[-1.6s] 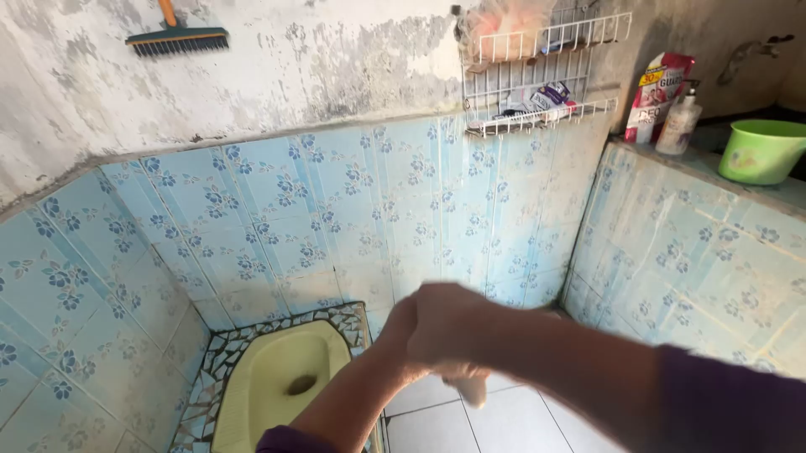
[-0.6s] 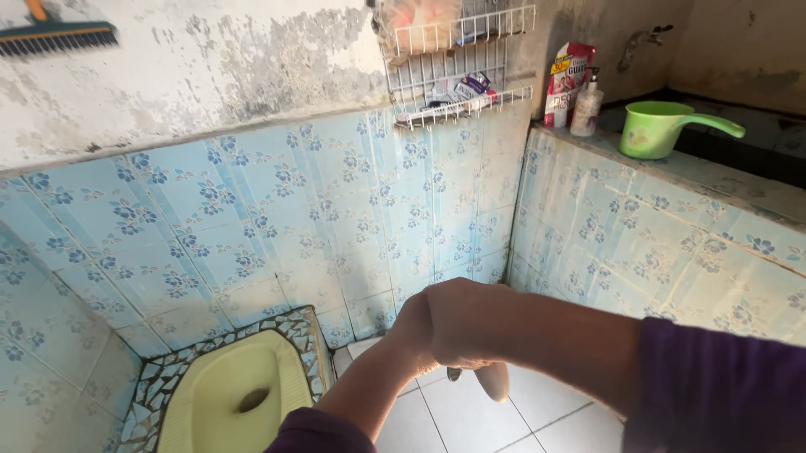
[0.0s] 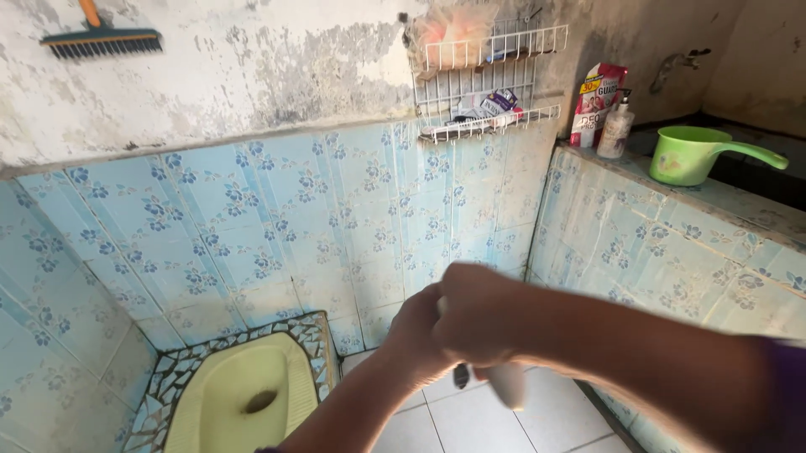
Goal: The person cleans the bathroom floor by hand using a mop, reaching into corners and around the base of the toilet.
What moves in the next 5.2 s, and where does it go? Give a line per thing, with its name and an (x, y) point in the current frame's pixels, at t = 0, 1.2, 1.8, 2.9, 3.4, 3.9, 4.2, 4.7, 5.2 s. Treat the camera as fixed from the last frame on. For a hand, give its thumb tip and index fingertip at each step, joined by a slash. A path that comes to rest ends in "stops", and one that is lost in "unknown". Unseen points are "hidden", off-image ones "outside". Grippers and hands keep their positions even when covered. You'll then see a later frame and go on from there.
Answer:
white flat spray mop: (453, 346) (438, 343) (428, 351) (419, 336) (413, 322) (418, 330) (410, 322) (410, 369) (418, 334)
left hand: (491, 350)/(468, 303) (474, 337)/(462, 302) (470, 348)/(440, 320) (452, 318)/(424, 293) (450, 311)/(416, 274) (459, 325)/(430, 288) (460, 319)/(422, 272) (439, 349)/(420, 316) (453, 329)/(431, 290)
right hand: (459, 340)/(455, 329) (442, 356)/(440, 338) (434, 351)/(424, 333) (412, 333)/(408, 305) (407, 300)/(404, 285) (419, 334)/(419, 304) (405, 289)/(410, 289) (407, 355)/(406, 332) (418, 325)/(419, 310)

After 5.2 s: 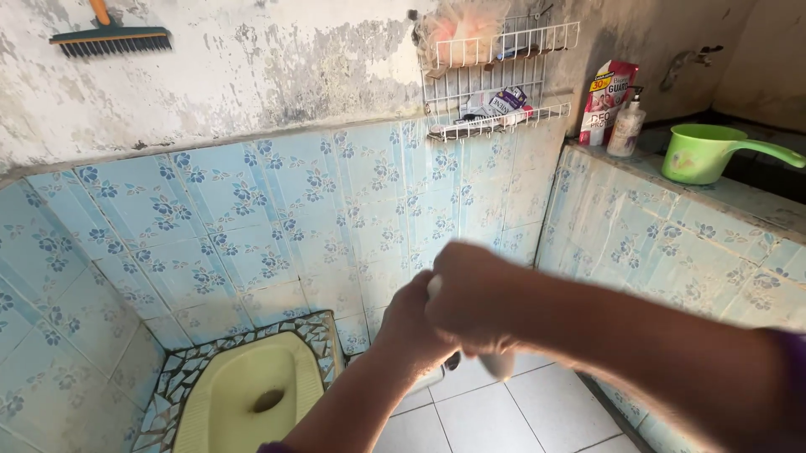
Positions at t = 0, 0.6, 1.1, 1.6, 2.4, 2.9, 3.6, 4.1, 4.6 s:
white flat spray mop: (443, 340) (487, 339) (448, 345) (496, 348) (511, 331) (562, 319) (576, 323) (504, 373) (458, 340)
left hand: (479, 334)/(453, 293) (517, 346)/(492, 303) (479, 325)/(462, 296) (547, 360)/(518, 309) (567, 338)/(524, 292) (604, 329)/(570, 285) (606, 323)/(564, 290) (538, 358)/(511, 326) (481, 329)/(461, 292)
right hand: (449, 331)/(447, 315) (502, 332)/(486, 325) (454, 334)/(436, 314) (517, 343)/(487, 327) (525, 334)/(533, 328) (584, 310)/(580, 301) (613, 322)/(590, 319) (533, 385)/(521, 367) (463, 337)/(464, 323)

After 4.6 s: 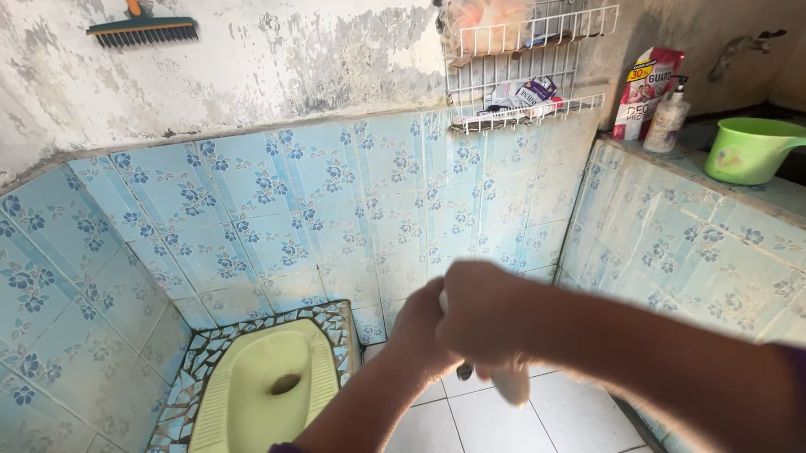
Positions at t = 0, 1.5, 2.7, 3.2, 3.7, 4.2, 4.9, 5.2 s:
white flat spray mop: (460, 346) (440, 327) (410, 378) (467, 339) (429, 402) (455, 354) (487, 361) (471, 358)
left hand: (486, 335)/(468, 295) (478, 332)/(456, 289) (438, 357)/(428, 331) (505, 348)/(486, 306) (447, 350)/(435, 341) (490, 364)/(466, 312) (523, 375)/(501, 330) (509, 367)/(487, 318)
right hand: (462, 345)/(465, 329) (440, 325)/(445, 323) (412, 374)/(417, 341) (480, 323)/(466, 321) (440, 398)/(444, 373) (458, 351)/(451, 347) (492, 379)/(486, 352) (490, 359)/(483, 334)

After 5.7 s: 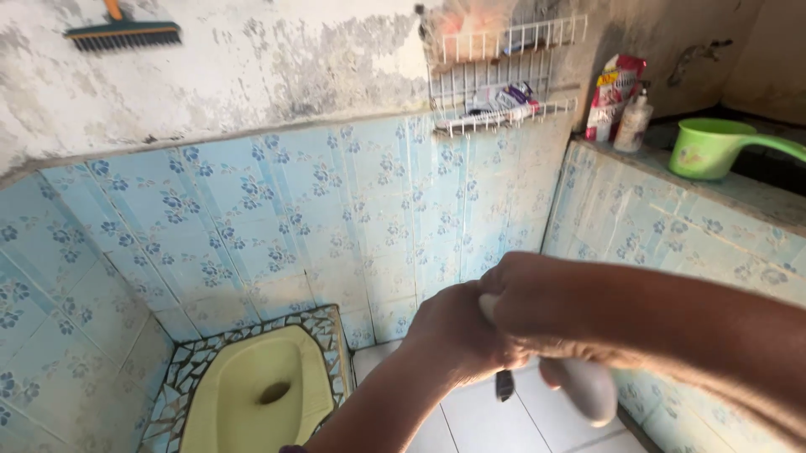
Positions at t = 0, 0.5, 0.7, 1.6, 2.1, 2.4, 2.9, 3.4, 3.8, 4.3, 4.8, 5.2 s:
white flat spray mop: (501, 346) (419, 388) (435, 386) (409, 352) (396, 318) (410, 313) (412, 295) (415, 294) (435, 282) (437, 290) (436, 290) (429, 304)
left hand: (520, 362)/(500, 316) (446, 373)/(441, 341) (465, 366)/(443, 329) (433, 342)/(427, 306) (425, 288)/(404, 244) (443, 286)/(419, 238) (448, 271)/(437, 248) (440, 274)/(428, 265) (466, 267)/(451, 260) (464, 275)/(448, 282) (466, 279)/(453, 278) (460, 277)/(450, 266)
right hand: (504, 365)/(496, 340) (435, 388)/(429, 356) (438, 375)/(431, 350) (397, 353)/(390, 338) (395, 300)/(389, 286) (449, 330)/(419, 323) (413, 288)/(410, 280) (413, 248)/(416, 247) (443, 241)/(440, 238) (450, 256)/(457, 254) (446, 248)/(439, 238) (434, 274)/(450, 280)

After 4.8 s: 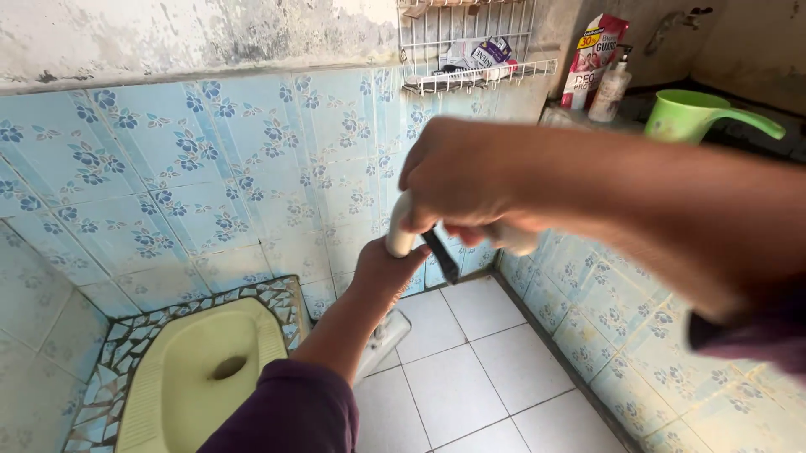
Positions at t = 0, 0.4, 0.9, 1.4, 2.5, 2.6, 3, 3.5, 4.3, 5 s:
white flat spray mop: (397, 264) (387, 282) (382, 259) (408, 295) (367, 287) (364, 279) (375, 298) (371, 269) (379, 269) (415, 279)
left hand: (433, 248)/(418, 246) (425, 247)/(415, 234) (418, 224)/(410, 209) (449, 289)/(445, 260) (418, 248)/(409, 230) (400, 245)/(395, 231) (414, 289)/(410, 264) (402, 246)/(401, 239) (419, 254)/(410, 243) (467, 273)/(452, 256)
right hand: (408, 218)/(401, 204) (392, 252)/(412, 258) (376, 213)/(387, 216) (442, 290)/(427, 272) (358, 252)/(375, 249) (339, 254)/(366, 250) (360, 303)/(389, 287) (353, 247)/(386, 242) (373, 239)/(408, 234) (446, 263)/(456, 250)

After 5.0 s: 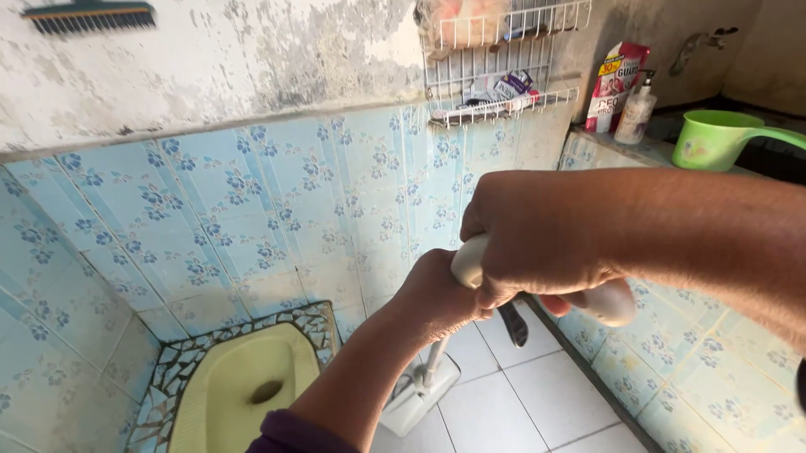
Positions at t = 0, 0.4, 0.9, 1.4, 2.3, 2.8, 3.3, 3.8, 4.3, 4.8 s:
white flat spray mop: (453, 317) (437, 350) (467, 331) (489, 378) (495, 354) (459, 304) (465, 328) (448, 311) (456, 300) (462, 302)
left hand: (502, 311)/(485, 294) (453, 314)/(451, 309) (508, 326)/(491, 298) (492, 339)/(481, 326) (504, 334)/(485, 314) (493, 305)/(478, 270) (488, 333)/(482, 310) (463, 287)/(452, 256) (492, 276)/(475, 246) (490, 294)/(482, 259)
right hand: (486, 305)/(493, 292) (460, 351)/(448, 328) (506, 313)/(506, 297) (515, 376)/(500, 348) (533, 346)/(515, 327) (474, 291)/(473, 291) (494, 333)/(493, 328) (444, 317)/(441, 306) (474, 282)/(469, 278) (484, 301)/(459, 277)

